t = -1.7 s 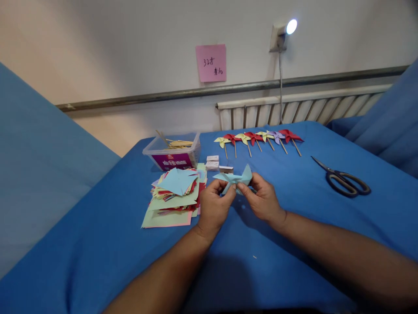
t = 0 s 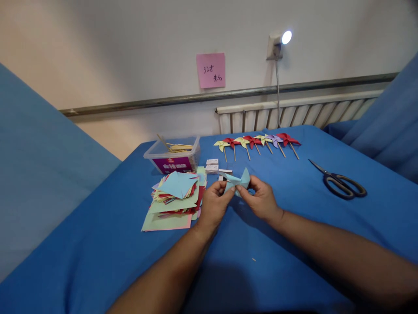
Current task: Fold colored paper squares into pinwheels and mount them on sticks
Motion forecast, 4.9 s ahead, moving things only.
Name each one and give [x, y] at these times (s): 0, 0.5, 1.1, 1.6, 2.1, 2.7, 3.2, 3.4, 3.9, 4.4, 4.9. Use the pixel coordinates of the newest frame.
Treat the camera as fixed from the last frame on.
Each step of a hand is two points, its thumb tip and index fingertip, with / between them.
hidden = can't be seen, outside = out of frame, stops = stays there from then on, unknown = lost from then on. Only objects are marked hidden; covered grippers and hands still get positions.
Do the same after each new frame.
light blue paper pinwheel: [237, 181] [236, 177] [229, 180] [233, 186] [234, 187] [234, 188] [234, 188] [234, 189] [233, 185] [233, 186] [239, 196]
left hand: [236, 187]/[233, 186] [242, 192]/[239, 181] [231, 182]/[231, 186] [235, 187]/[234, 190] [238, 191]/[236, 190] [238, 191]/[236, 191] [237, 191]/[236, 192] [237, 192]/[236, 191] [234, 189]/[234, 189] [233, 189]/[233, 189] [240, 198]/[236, 199]
right hand: [238, 186]/[239, 187] [241, 186]/[241, 188] [237, 195]/[230, 187] [236, 187]/[238, 188] [235, 188]/[240, 188] [234, 191]/[240, 190] [235, 188]/[239, 190] [237, 185]/[240, 190] [238, 179]/[241, 185] [240, 178]/[241, 183] [212, 143]/[209, 140]

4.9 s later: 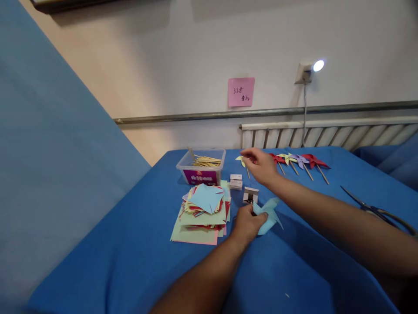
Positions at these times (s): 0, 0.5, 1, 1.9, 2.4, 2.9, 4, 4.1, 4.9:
light blue paper pinwheel: [268, 215] [264, 215] [259, 216] [253, 198] [256, 197] [258, 198] [261, 200] stops
wooden stick: hidden hidden hidden [275, 207] [268, 219] [262, 232] [278, 227] stops

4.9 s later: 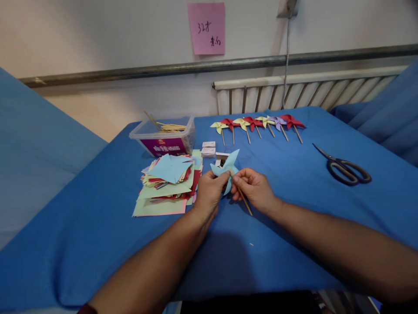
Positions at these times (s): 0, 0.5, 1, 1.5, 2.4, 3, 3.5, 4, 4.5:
light blue paper pinwheel: [228, 169] [228, 169] [229, 169] [229, 168] [230, 164] [232, 160] [235, 162] [236, 164] [232, 168]
wooden stick: [242, 194] [242, 194] [242, 194] [242, 194] [243, 191] [245, 183] [243, 188] [244, 189] [242, 192]
left hand: [233, 173]/[229, 177] [233, 173]/[229, 176] [232, 172]/[230, 175] [233, 173]/[230, 175] [233, 173]/[231, 173] [236, 175]/[237, 169] [226, 167]/[221, 159] [232, 171]/[227, 175] [230, 168]/[228, 168]

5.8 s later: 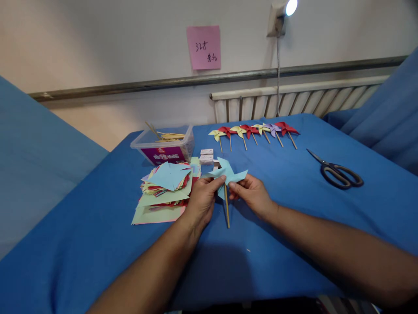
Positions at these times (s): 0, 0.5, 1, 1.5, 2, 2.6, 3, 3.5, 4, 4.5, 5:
right hand: [228, 185]/[229, 183] [229, 184]/[230, 179] [236, 173]/[235, 180] [226, 190]/[233, 180] [230, 185]/[239, 167] [231, 185]/[234, 176] [230, 188]/[235, 182] [231, 186]/[231, 184] [229, 186]/[229, 184] [231, 183]/[233, 184] [230, 190]/[231, 176]

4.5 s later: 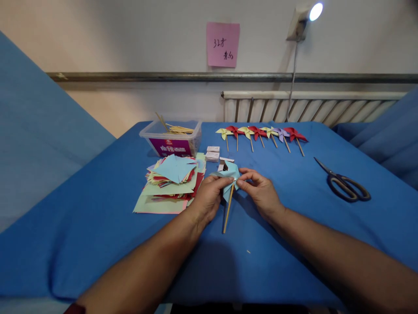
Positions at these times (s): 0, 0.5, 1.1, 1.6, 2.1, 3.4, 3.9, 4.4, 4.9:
right hand: [237, 181]/[239, 182] [235, 188]/[238, 174] [236, 187]/[240, 174] [237, 186]/[240, 173] [250, 170]/[245, 173] [241, 179]/[238, 172] [242, 179]/[237, 176] [244, 174]/[241, 177] [237, 178]/[240, 181]

